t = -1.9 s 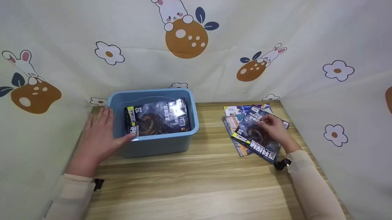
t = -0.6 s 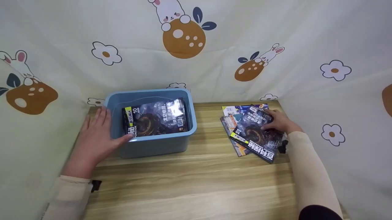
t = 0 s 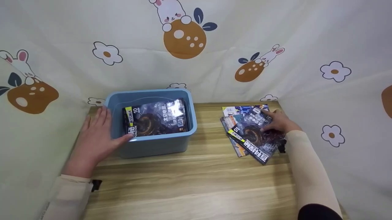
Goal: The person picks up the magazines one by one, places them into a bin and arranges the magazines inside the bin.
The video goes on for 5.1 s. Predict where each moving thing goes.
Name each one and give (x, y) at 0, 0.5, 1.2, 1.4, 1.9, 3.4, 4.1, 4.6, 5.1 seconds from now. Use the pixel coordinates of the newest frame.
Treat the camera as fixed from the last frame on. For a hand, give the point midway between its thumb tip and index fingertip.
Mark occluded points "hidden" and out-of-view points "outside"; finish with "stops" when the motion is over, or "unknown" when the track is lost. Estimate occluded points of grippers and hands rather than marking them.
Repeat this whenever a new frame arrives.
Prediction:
dark sci-fi cover magazine: (255, 134) (255, 135) (253, 135) (251, 136) (249, 127) (219, 104) (189, 107) (173, 108) (160, 109)
right hand: (259, 121) (258, 121) (258, 120) (259, 118) (261, 112) (239, 97) (209, 97) (193, 97) (182, 98)

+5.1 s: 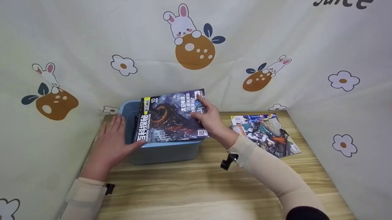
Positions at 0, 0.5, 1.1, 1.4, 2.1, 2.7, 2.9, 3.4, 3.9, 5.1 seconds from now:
dark sci-fi cover magazine: (171, 117) (166, 118) (162, 119) (161, 119) (164, 124) stops
right hand: (191, 106) (184, 106) (180, 107) (179, 107) (181, 105) (215, 111) (229, 118) (254, 130) (269, 133) (272, 136)

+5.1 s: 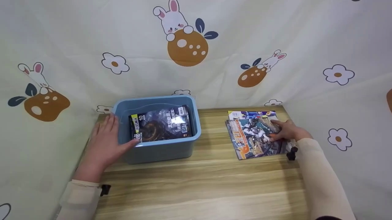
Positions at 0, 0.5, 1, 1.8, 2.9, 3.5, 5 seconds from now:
robot cover magazine with orange title: (257, 137) (259, 136) (256, 136) (253, 135) (249, 128) (240, 118) (206, 104)
right hand: (268, 131) (270, 129) (268, 127) (264, 128) (261, 123) (256, 113) (229, 99)

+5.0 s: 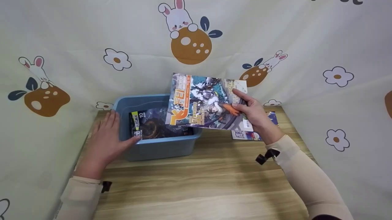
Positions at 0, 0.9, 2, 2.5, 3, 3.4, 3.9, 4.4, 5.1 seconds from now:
robot cover magazine with orange title: (208, 103) (177, 106) (160, 112) (158, 113) (157, 114) (161, 120) stops
right hand: (230, 98) (198, 99) (177, 103) (173, 104) (172, 105) (176, 102) (212, 105) (258, 120) (267, 125)

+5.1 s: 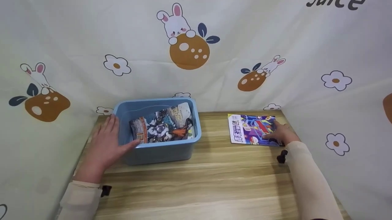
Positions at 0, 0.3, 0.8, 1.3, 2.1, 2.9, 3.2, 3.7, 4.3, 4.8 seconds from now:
purple and white cartoon magazine: (255, 130) (256, 130) (255, 129) (255, 129) (252, 129) (251, 126) (248, 124) (244, 120) (239, 115) (233, 113)
right hand: (267, 130) (266, 129) (269, 128) (268, 127) (265, 130) (265, 126) (263, 124) (260, 120) (257, 114) (251, 111)

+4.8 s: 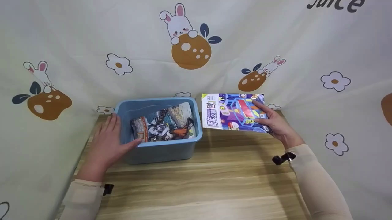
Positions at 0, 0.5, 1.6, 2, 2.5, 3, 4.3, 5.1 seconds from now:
purple and white cartoon magazine: (235, 112) (225, 111) (197, 112) (185, 112) (175, 113) (164, 116) (158, 121) (162, 127)
right hand: (252, 111) (243, 109) (215, 107) (203, 107) (192, 107) (182, 109) (174, 112) (181, 108)

